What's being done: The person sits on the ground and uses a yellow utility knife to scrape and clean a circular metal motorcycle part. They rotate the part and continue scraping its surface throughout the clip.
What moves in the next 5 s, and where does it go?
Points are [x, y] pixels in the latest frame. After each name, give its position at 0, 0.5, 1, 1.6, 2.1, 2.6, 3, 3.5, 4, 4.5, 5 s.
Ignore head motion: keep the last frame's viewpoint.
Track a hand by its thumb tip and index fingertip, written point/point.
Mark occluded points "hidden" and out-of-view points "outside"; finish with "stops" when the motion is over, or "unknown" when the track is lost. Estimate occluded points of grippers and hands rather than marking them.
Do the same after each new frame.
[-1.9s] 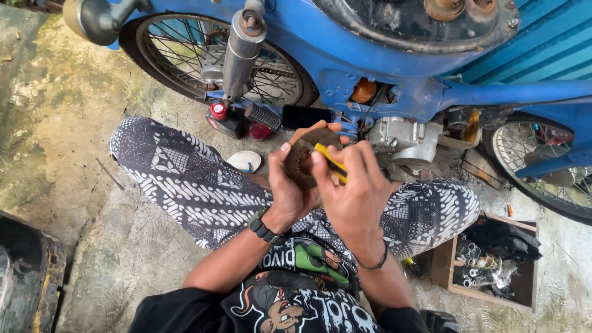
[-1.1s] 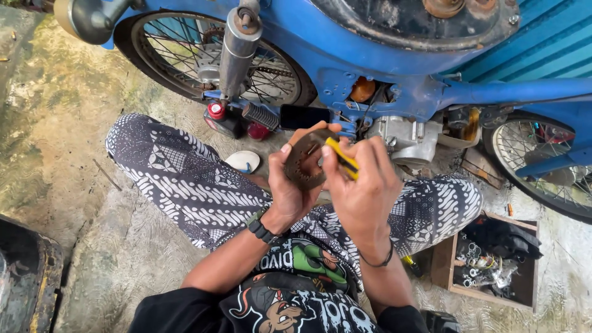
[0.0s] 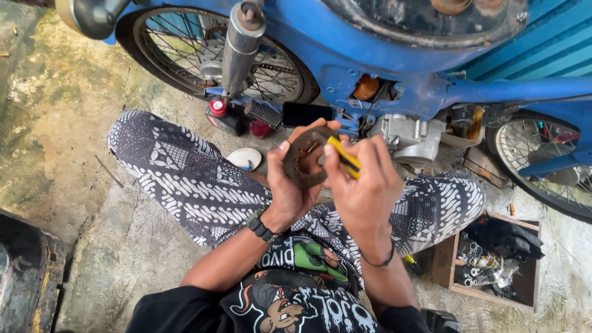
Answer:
yellow utility knife: [343, 155] [341, 158] [344, 152] [338, 154] [339, 153] [319, 164] [342, 150] [336, 153] [326, 158] [319, 162] [332, 157]
right hand: [334, 146]/[344, 154] [330, 151]/[340, 155] [334, 143]/[344, 151] [328, 146]/[338, 151] [325, 146]/[339, 151] [303, 163]/[320, 164] [328, 141]/[342, 147] [326, 146]/[337, 149] [310, 154]/[326, 158] [304, 158]/[320, 163] [320, 151]/[333, 157]

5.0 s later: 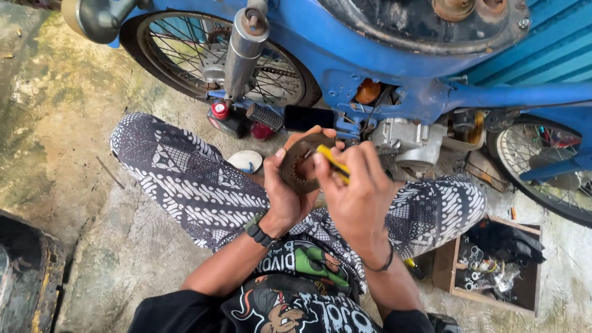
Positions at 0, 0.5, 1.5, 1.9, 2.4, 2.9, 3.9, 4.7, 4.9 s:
round toothed metal clutch plate: [307, 163] [306, 164] [315, 156] [321, 155] [316, 167] [317, 161] stops
yellow utility knife: [333, 161] [342, 159] [361, 179] [368, 178] [362, 181] [367, 174] [356, 155] [348, 155] [341, 157]
left hand: [282, 151]/[318, 128] [281, 152]/[318, 128] [276, 146]/[309, 118] [303, 146]/[313, 126] [311, 143]/[300, 168] [277, 124]/[324, 133] [289, 135]/[334, 126] [297, 135]/[334, 130] [299, 121]/[330, 144]
right hand: [321, 155]/[334, 161] [333, 149]/[344, 158] [332, 173]/[346, 155] [339, 165]/[342, 152] [338, 172]/[338, 159] [343, 166]/[344, 155] [343, 147]/[350, 134] [337, 146]/[342, 143] [327, 153]/[333, 149]

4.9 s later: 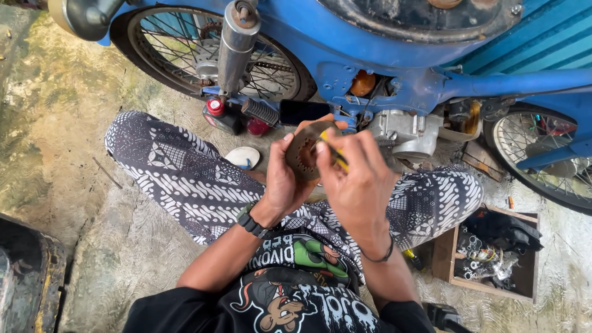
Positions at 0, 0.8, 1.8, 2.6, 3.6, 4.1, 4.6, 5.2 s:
yellow utility knife: [335, 150] [334, 156] [341, 156] [345, 153] stops
left hand: [291, 115]/[323, 136] [296, 134]/[335, 117] [295, 135]/[333, 114] [294, 135]/[332, 114] [288, 137]/[326, 116] [288, 138]/[324, 117] [284, 138]/[319, 117] [283, 137]/[319, 115]
right hand: [322, 146]/[327, 142] [322, 153]/[327, 148] [328, 150]/[334, 144] [335, 146]/[338, 141] [339, 144]/[341, 139] [337, 143]/[341, 139] stops

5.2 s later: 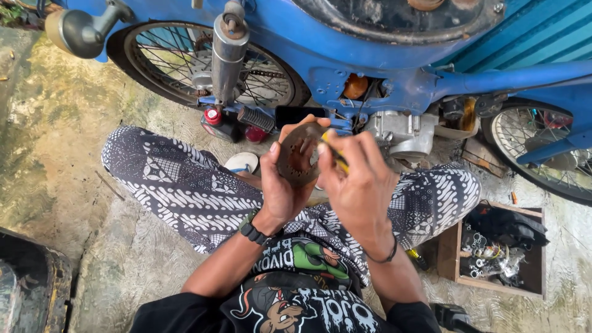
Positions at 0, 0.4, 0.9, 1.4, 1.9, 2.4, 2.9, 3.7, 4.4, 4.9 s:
yellow utility knife: [335, 152] [325, 155] [320, 154] [329, 152] [333, 152] [331, 150] [360, 159] [362, 165] [362, 151] [358, 149]
left hand: [275, 143]/[310, 120] [275, 144]/[310, 121] [275, 145]/[310, 121] [278, 145]/[312, 123] [281, 148]/[314, 127] [281, 147]/[313, 124] [267, 136]/[304, 111] [271, 145]/[312, 116] [276, 139]/[320, 125] [277, 141]/[319, 112]
right hand: [325, 148]/[328, 142] [314, 153]/[318, 147] [309, 156]/[312, 150] [320, 149]/[323, 144] [324, 147]/[327, 143] [321, 147]/[324, 141] [349, 151]/[353, 139] [340, 151]/[338, 144] [341, 141]/[339, 133] [338, 144]/[348, 122]

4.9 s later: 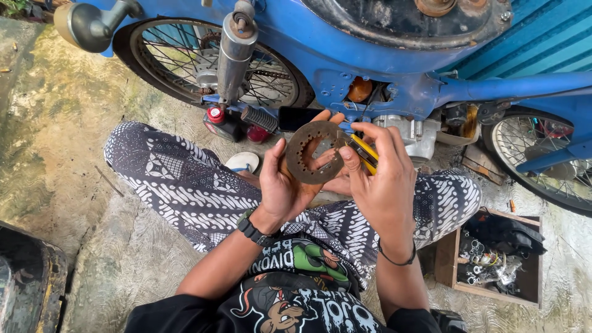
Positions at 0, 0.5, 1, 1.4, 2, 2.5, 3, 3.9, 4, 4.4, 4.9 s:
round toothed metal clutch plate: [316, 153] [311, 154] [311, 158] [310, 156] [315, 157] [316, 151] [320, 149] [346, 157] [349, 158] [358, 160] [364, 165]
yellow utility knife: [363, 152] [345, 144] [341, 154] [329, 162] [350, 151] [349, 146] [349, 146] [367, 169] [385, 159] [373, 175] [374, 181]
left hand: [282, 141]/[325, 113] [282, 137]/[315, 116] [291, 143]/[321, 126] [288, 144]/[321, 124] [297, 143]/[329, 129] [300, 136]/[331, 126] [303, 134]/[337, 121] [327, 143]/[363, 130] [331, 144]/[365, 135] [336, 145]/[372, 136] [344, 150]/[380, 141]
right hand: [344, 146]/[354, 124] [328, 138]/[334, 126] [324, 139]/[331, 141] [310, 152]/[320, 153] [332, 135]/[339, 140] [332, 128]/[338, 134] [333, 130]/[337, 133] [351, 153]/[357, 157] [371, 143]/[376, 148] [355, 157]/[363, 160] [358, 162]/[364, 166]

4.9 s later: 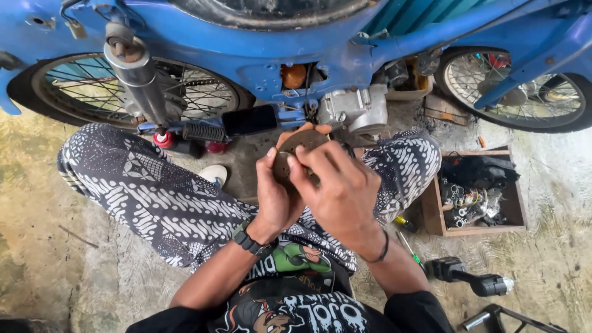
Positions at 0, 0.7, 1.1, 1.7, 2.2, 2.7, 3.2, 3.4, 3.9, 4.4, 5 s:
round toothed metal clutch plate: [300, 158] [296, 159] [292, 161] [290, 158] [283, 159] [268, 161] [262, 161] stops
yellow utility knife: [313, 173] [316, 168] [321, 154] [306, 167] [298, 167] [291, 156] [287, 156] [289, 151] [282, 158] [279, 163] [283, 156]
left hand: [274, 149]/[308, 130] [269, 151]/[302, 131] [268, 151]/[300, 133] [263, 149]/[297, 129] [258, 149]/[291, 129] [244, 151]/[275, 130] [238, 151]/[268, 132] [236, 150]/[266, 132] [232, 150]/[265, 126] [229, 152]/[263, 126] [232, 151]/[266, 130]
right hand: [291, 158]/[299, 160] [299, 152]/[306, 155] [304, 139]/[313, 144] [288, 156]/[298, 159] [282, 158]/[291, 160] [275, 145]/[279, 147] [267, 143]/[273, 144] [263, 139]/[274, 141] [262, 148]/[272, 149] [259, 153]/[268, 153] [258, 143]/[269, 144]

